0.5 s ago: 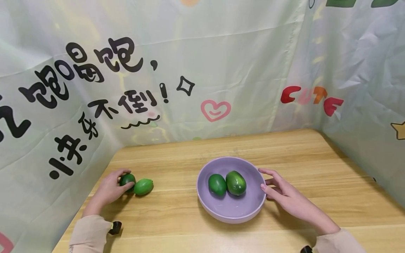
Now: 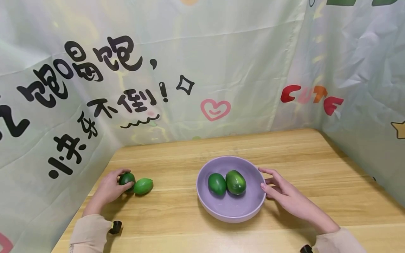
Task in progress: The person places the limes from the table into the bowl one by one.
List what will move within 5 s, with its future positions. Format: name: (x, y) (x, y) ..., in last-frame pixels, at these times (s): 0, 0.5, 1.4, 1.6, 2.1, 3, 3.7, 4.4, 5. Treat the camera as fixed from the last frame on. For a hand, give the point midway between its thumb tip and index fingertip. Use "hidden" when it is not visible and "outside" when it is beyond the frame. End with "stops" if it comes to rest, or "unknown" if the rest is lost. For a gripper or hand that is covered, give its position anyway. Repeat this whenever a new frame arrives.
dark green lime: (127, 182) (126, 181) (126, 181) (127, 181) (126, 178) (130, 165) (145, 153) (163, 148) (175, 147)
left hand: (134, 178) (133, 178) (133, 179) (133, 179) (134, 177) (138, 165) (153, 155) (170, 151) (182, 151)

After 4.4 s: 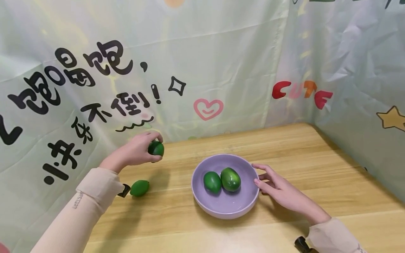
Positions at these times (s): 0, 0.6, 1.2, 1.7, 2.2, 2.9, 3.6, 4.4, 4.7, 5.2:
dark green lime: (156, 149) (168, 147) (180, 149) (192, 153) (203, 158) (222, 168) (238, 178) (243, 185) (243, 187) (242, 191)
left hand: (164, 151) (175, 151) (188, 153) (199, 157) (211, 163) (231, 174) (247, 185) (253, 193) (252, 195) (249, 198)

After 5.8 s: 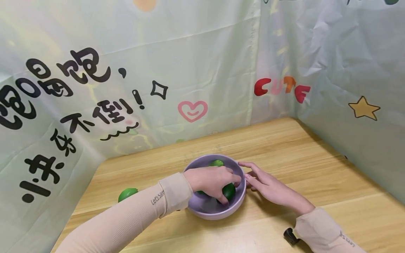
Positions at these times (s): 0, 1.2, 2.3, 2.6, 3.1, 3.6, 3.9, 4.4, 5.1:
left hand: (236, 197) (226, 187) (197, 170) (186, 164) (162, 160) (145, 169) (139, 176) (137, 187) (137, 193)

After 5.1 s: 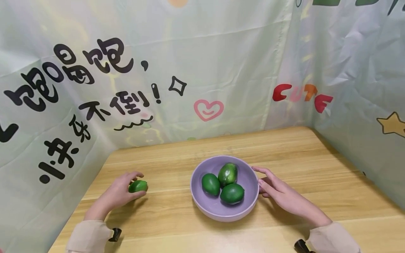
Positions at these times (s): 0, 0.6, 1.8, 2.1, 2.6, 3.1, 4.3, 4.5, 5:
bright green lime: (138, 187) (136, 187) (136, 186) (137, 186) (137, 184) (141, 179) (170, 156) (176, 155) (190, 154)
left hand: (147, 186) (143, 189) (143, 188) (143, 188) (144, 187) (148, 182) (176, 158) (182, 157) (195, 156)

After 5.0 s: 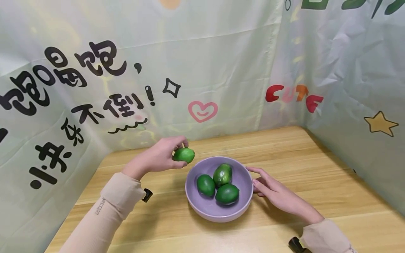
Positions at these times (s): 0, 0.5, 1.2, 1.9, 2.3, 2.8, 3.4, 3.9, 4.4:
bright green lime: (184, 155) (192, 156) (204, 160) (218, 166) (224, 169) (229, 171) (235, 177) (233, 181) (234, 186)
left hand: (189, 157) (198, 158) (211, 163) (225, 168) (230, 171) (236, 174) (241, 179) (238, 184) (241, 189)

